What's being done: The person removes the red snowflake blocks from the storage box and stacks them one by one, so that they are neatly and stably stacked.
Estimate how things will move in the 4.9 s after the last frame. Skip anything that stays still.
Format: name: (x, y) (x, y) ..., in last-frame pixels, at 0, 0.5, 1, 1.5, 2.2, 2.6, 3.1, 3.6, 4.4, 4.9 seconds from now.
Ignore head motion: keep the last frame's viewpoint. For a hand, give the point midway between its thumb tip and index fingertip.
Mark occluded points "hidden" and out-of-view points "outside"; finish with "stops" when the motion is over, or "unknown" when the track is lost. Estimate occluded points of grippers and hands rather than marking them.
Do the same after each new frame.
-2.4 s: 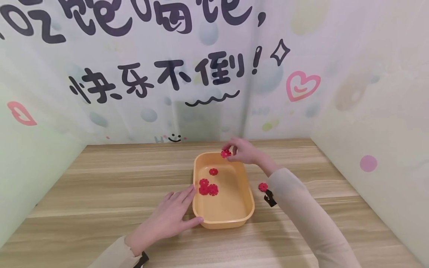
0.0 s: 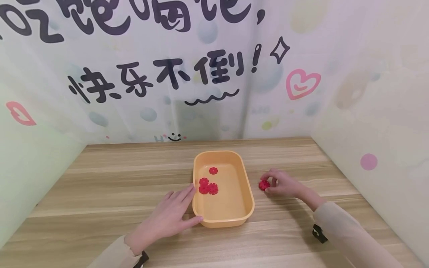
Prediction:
right hand: (262, 186) (262, 185) (259, 187) (259, 188) (260, 186) (260, 186) (260, 187) (260, 178) (224, 148) (209, 153)

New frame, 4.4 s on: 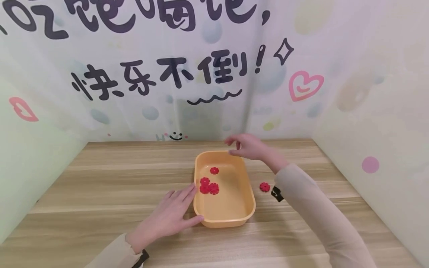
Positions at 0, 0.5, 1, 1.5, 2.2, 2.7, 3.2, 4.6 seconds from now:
red snowflake block: (214, 170) (214, 170) (214, 170) (214, 170) (214, 171) (215, 170) (216, 171) (224, 156)
right hand: (226, 148) (211, 153) (212, 165) (214, 169) (212, 171) (213, 173) (212, 174) (222, 161)

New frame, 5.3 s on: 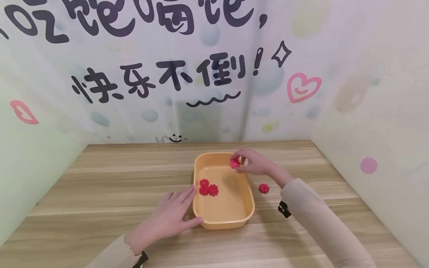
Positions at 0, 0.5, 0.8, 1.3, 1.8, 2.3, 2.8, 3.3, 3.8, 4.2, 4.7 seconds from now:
red snowflake block: (235, 164) (249, 169) (256, 174) (263, 181) (265, 186) stops
right hand: (232, 166) (245, 172) (253, 176) (260, 183) (262, 187) (262, 188) (261, 189) (261, 189) (262, 180) (253, 158) (224, 159)

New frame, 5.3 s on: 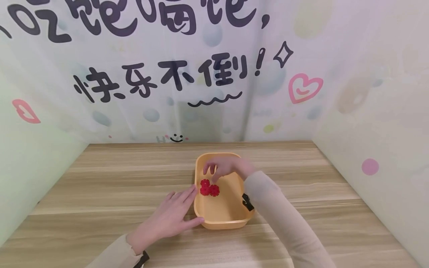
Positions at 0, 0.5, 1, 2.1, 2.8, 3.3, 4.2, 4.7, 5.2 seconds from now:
red snowflake block: (204, 191) (204, 191) (206, 190) (212, 171) (228, 172) (241, 171) (265, 181) (267, 187) (266, 187)
right hand: (208, 179) (206, 190) (206, 191) (212, 173) (228, 173) (241, 173) (265, 183) (267, 189) (266, 190)

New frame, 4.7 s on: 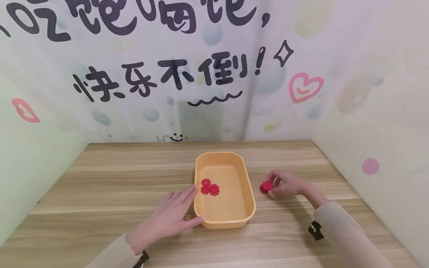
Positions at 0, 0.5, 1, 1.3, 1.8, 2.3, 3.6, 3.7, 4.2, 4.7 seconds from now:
right hand: (268, 188) (267, 190) (266, 189) (266, 189) (266, 189) (266, 171) (209, 164) (207, 168) (205, 183) (206, 189)

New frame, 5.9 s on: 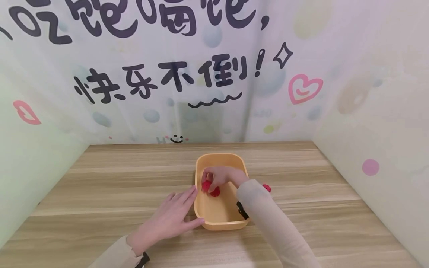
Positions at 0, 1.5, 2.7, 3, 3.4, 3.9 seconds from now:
red snowflake block: (206, 185) (227, 161) (264, 173) (266, 181) (268, 186) (267, 187)
right hand: (206, 187) (226, 165) (264, 176) (265, 183) (267, 187) (266, 190)

